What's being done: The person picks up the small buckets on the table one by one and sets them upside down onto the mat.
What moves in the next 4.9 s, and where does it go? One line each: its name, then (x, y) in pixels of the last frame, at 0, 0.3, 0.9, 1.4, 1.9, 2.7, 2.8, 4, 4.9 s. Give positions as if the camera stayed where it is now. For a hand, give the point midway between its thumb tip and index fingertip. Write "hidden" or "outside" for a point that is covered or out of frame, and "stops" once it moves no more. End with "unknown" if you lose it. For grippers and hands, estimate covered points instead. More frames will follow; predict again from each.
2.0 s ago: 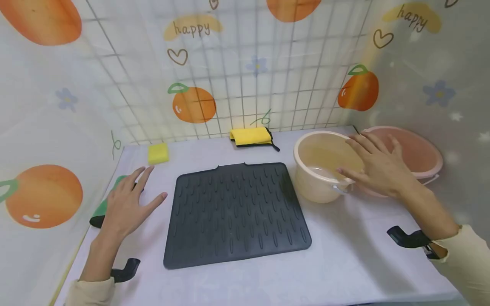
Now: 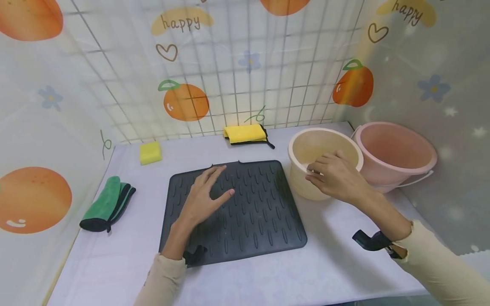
cream plastic bucket: (322, 164) (319, 162) (305, 158) (291, 150) (281, 153) (237, 160) (229, 161) (166, 175) (125, 175)
left hand: (228, 179) (227, 180) (233, 177) (241, 162) (244, 156) (205, 161) (197, 163) (131, 181) (89, 177)
right hand: (306, 175) (310, 166) (329, 146) (326, 143) (316, 147) (295, 172) (288, 181) (277, 224) (276, 228)

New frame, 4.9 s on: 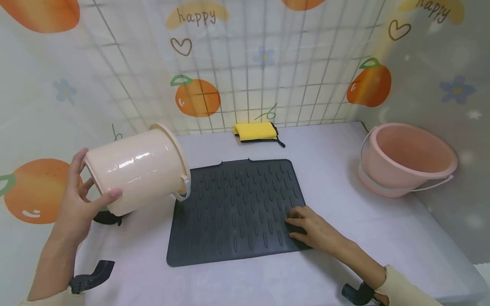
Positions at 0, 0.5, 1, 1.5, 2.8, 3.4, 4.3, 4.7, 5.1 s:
cream plastic bucket: (139, 170) (138, 173) (155, 170) (181, 173) (201, 177) stops
left hand: (103, 171) (107, 165) (135, 157) (170, 156) (213, 158) (219, 149) (250, 187) (260, 205) (263, 216)

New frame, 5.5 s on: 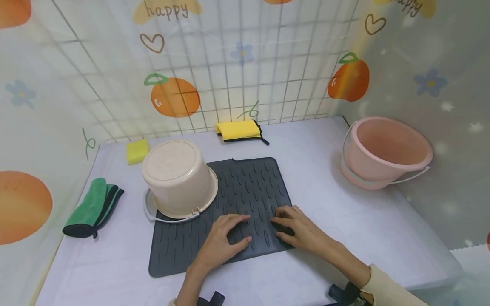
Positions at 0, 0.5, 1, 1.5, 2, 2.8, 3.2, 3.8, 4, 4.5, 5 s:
pink plastic bucket: (386, 153) (386, 153) (386, 153) (386, 153) (386, 153) (374, 150) (348, 144) (321, 147) (313, 146) (298, 145) (282, 150)
left hand: (249, 228) (248, 235) (248, 236) (248, 236) (248, 236) (248, 236) (248, 236) (248, 235) (248, 226) (250, 167) (260, 153)
right hand: (272, 227) (277, 217) (303, 184) (330, 162) (358, 152) (378, 151) (367, 142) (347, 141) (341, 141) (328, 139) (313, 141)

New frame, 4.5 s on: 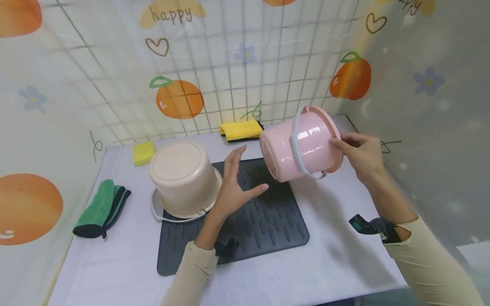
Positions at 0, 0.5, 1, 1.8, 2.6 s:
pink plastic bucket: (302, 144) (287, 149) (270, 144) (258, 159) (254, 166)
left hand: (255, 166) (264, 153) (252, 145) (252, 142) (263, 142)
right hand: (331, 138) (316, 140) (300, 187) (283, 233) (283, 232)

